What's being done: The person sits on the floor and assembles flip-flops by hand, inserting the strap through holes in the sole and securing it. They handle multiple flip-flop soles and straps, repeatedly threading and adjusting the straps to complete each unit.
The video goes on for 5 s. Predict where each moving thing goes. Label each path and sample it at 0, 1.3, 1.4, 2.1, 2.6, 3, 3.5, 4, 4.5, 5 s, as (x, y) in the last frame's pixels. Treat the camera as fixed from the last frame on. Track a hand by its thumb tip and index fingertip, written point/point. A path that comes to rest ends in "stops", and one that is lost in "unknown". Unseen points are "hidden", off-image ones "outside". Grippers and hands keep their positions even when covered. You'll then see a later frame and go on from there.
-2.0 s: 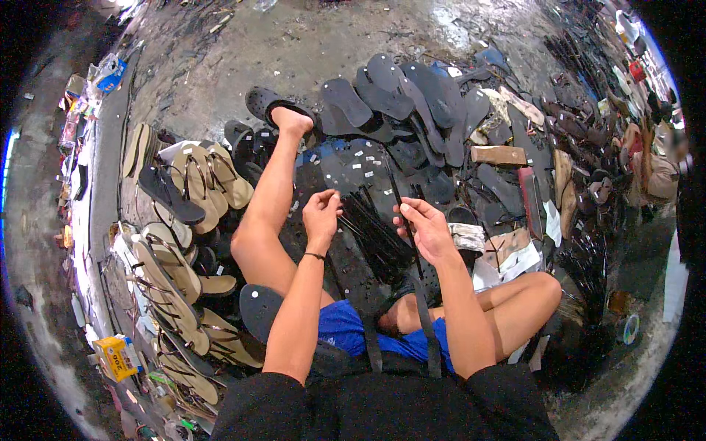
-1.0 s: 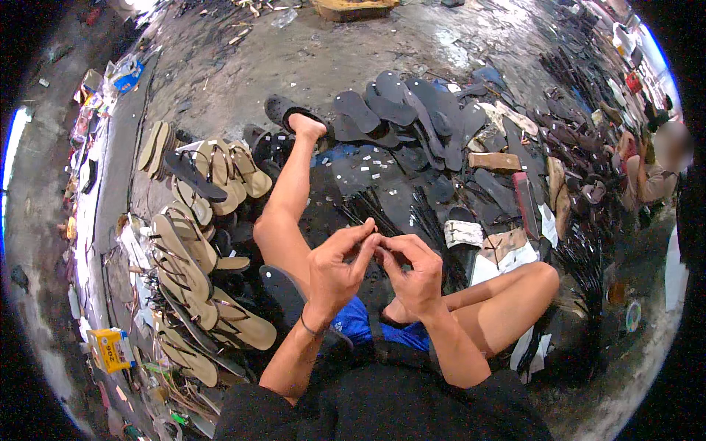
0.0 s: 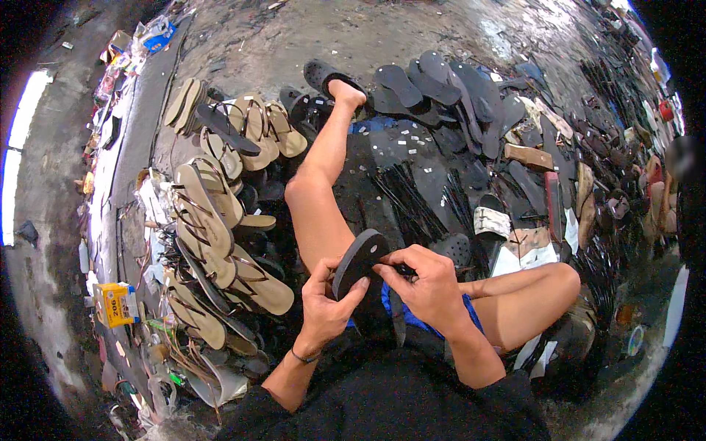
black flip-flop sole: (362, 276) (375, 276) (379, 273) (377, 239) (376, 200) (364, 199) (377, 208) (377, 217) (379, 247) (365, 266)
black flip-flop strap: (395, 270) (396, 268) (401, 268) (407, 226) (417, 209) (408, 211) (414, 211) (414, 183) (432, 235) (390, 268)
left hand: (367, 284)/(354, 263) (381, 283)/(385, 248) (379, 281)/(380, 244) (384, 290)/(367, 258) (382, 254)/(356, 225) (376, 255)/(371, 242) (382, 258)/(364, 231) (362, 257)/(366, 241) (350, 292)/(353, 268) (360, 261)/(354, 251)
right hand: (383, 271)/(392, 263) (394, 277)/(396, 265) (394, 275)/(399, 267) (408, 231)/(410, 222) (402, 248)/(403, 237) (390, 251)/(397, 242) (391, 258)/(396, 245) (386, 259)/(378, 251) (451, 224)/(441, 219) (395, 270)/(397, 260)

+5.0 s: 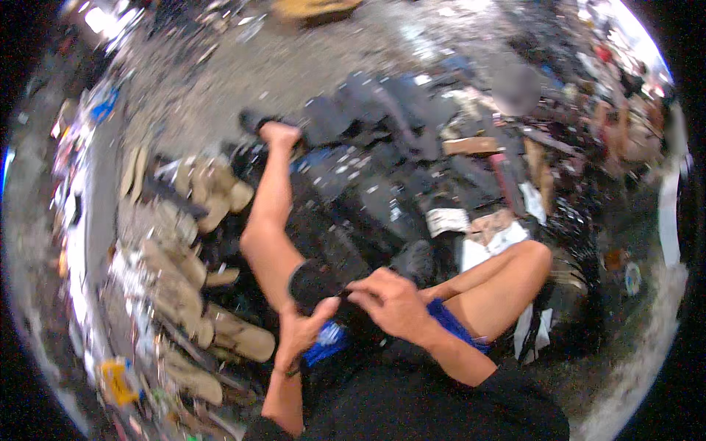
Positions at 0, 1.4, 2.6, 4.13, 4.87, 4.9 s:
black flip-flop sole: (329, 298) (360, 260) (154, 223) stops
black flip-flop strap: (351, 294) (378, 236) (151, 215) stops
black flip-flop sole: (362, 104) (362, 104) (350, 98) (300, 316) stops
black flip-flop strap: hidden hidden hidden (297, 236) (319, 248) (320, 250)
left hand: (322, 294)/(315, 286) (342, 300)/(331, 264) (153, 233)/(125, 230) (260, 219)/(250, 210) (297, 227)/(293, 213) (299, 229)/(294, 214)
right hand: (357, 295)/(355, 285) (408, 234)/(407, 221) (367, 127)/(368, 111) (361, 228)/(362, 224) (344, 260)/(339, 250) (344, 262)/(339, 252)

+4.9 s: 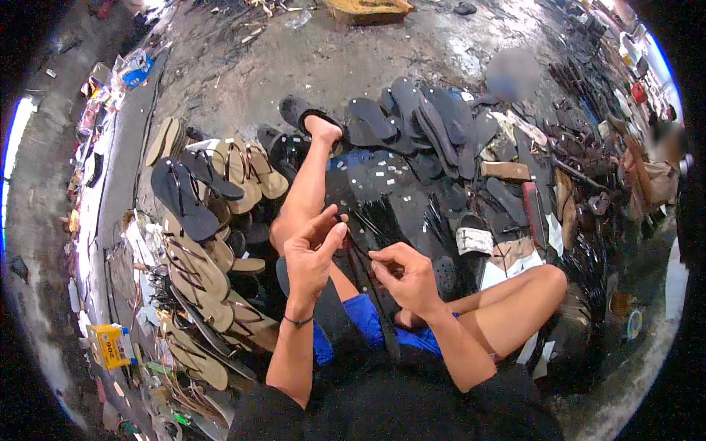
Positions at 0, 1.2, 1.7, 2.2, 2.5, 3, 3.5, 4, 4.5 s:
black flip-flop sole: (325, 312) (348, 301) (345, 289) (365, 297) (378, 283) (352, 269) (361, 226) (363, 223) (347, 218)
black flip-flop strap: (356, 249) (369, 292) (363, 286) (385, 294) (400, 284) (411, 246) (405, 202) (405, 229) (399, 232)
left hand: (340, 226)/(336, 210) (345, 304)/(333, 287) (341, 302)/(334, 292) (361, 302)/(359, 283) (377, 314)/(365, 287) (332, 327)/(333, 295) (381, 277)/(365, 251) (383, 274)/(363, 250) (368, 270)/(353, 258)
right hand: (377, 265)/(374, 254) (356, 293)/(361, 285) (356, 294)/(358, 286) (371, 297)/(378, 293) (393, 277)/(399, 269) (438, 252)/(438, 249) (397, 263)/(401, 257) (394, 271)/(404, 269) (385, 275)/(392, 257)

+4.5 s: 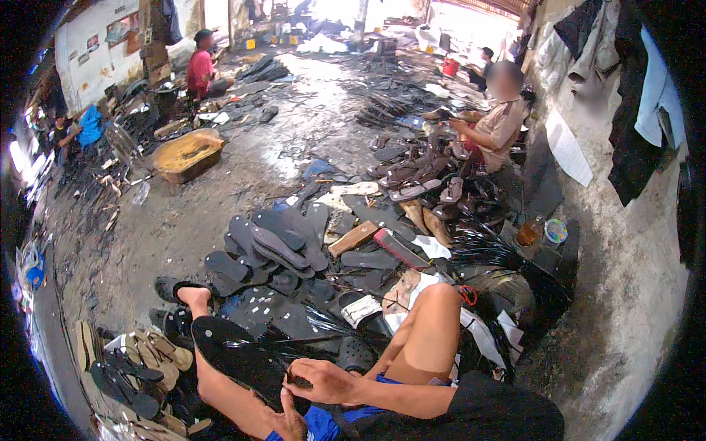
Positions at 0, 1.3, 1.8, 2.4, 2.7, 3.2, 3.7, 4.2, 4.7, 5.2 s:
black flip-flop sole: (243, 362) (241, 364) (241, 365) (259, 361) (293, 381) (288, 415) (292, 415) (290, 413) (291, 408) (299, 379)
black flip-flop strap: (276, 353) (274, 351) (274, 358) (278, 347) (323, 337) (308, 401) (315, 401) (314, 406) (312, 398) (300, 358)
left hand: (283, 390)/(270, 387) (279, 394)/(268, 388) (288, 393)/(267, 388) (291, 396)/(269, 383) (281, 422)/(262, 404) (301, 420)/(284, 408) (309, 420)/(289, 402) (307, 418)/(291, 403) (298, 412)/(284, 397) (316, 414)/(318, 403)
right hand: (288, 387)/(285, 372) (286, 390)/(286, 383) (289, 388)/(289, 379) (293, 374)/(291, 361) (335, 313)/(325, 315) (310, 406)/(309, 400) (311, 408)/(312, 402) (313, 410)/(311, 405) (315, 404)/(310, 384) (297, 343)/(288, 337)

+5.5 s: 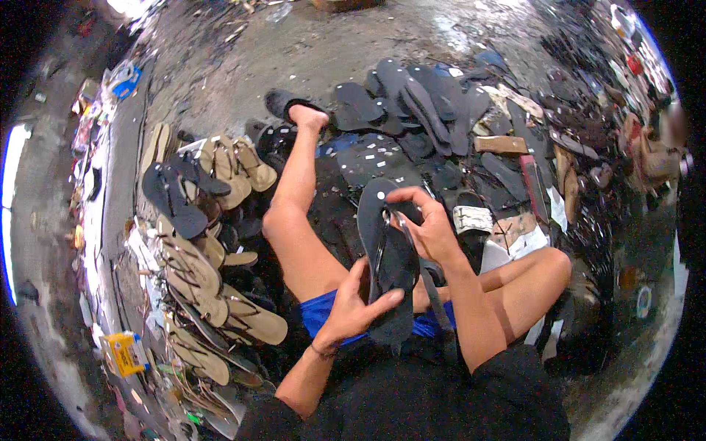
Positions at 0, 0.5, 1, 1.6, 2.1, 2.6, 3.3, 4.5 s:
black flip-flop sole: (388, 259) (313, 222) (142, 318) hidden hidden hidden (166, 304) (166, 304)
black flip-flop strap: (390, 234) (299, 200) hidden hidden hidden hidden hidden hidden
black flip-flop sole: (427, 111) (427, 111) (424, 105) (305, 267) (305, 267) (305, 267) (305, 267) (317, 295)
black flip-flop strap: hidden hidden hidden (426, 202) (426, 210) (349, 203) (372, 184) (343, 257)
left hand: (385, 286)/(384, 265) (319, 245)/(285, 220) (156, 324)/(133, 322) (297, 279)/(257, 259) (334, 237)/(320, 215) (335, 184)/(334, 176) (317, 206)/(311, 191) (313, 283)/(282, 264)
right hand: (399, 213)/(393, 196) (346, 247)/(335, 239) (430, 138)/(447, 131) (424, 223)/(427, 221) (429, 227)/(430, 225) (366, 208)/(364, 206) (379, 209)/(376, 201) (347, 266)/(349, 258)

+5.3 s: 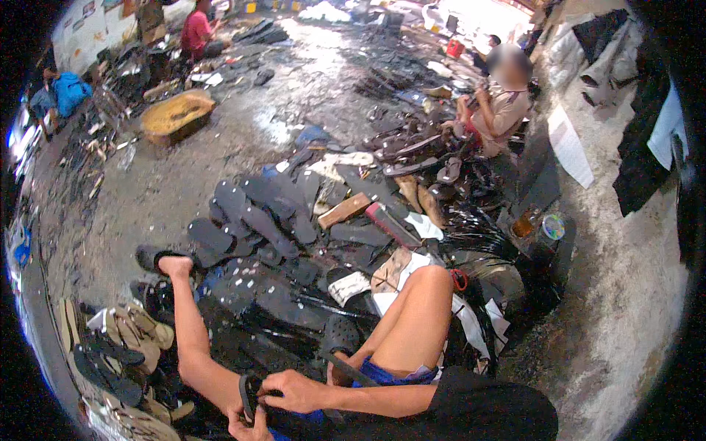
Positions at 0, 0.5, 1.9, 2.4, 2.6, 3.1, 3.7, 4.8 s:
black flip-flop sole: (250, 402) (255, 399) (292, 381) (223, 349) (214, 344) (224, 333) (261, 346) (286, 399)
black flip-flop strap: (268, 391) (271, 390) (310, 357) (271, 353) (250, 325) (260, 327) (299, 325) (306, 384)
left hand: (257, 406)/(247, 402) (264, 405)/(255, 396) (304, 418)/(286, 401) (258, 384)/(239, 367) (259, 372)/(240, 359) (265, 374)/(244, 363) (276, 389)/(250, 365) (302, 403)/(280, 380)
right hand: (260, 402)/(262, 395) (269, 395)/(274, 389) (302, 352)/(298, 344) (289, 372)/(288, 365) (279, 362)/(282, 357) (273, 359)/(279, 353) (285, 340)/(284, 327) (304, 393)/(303, 382)

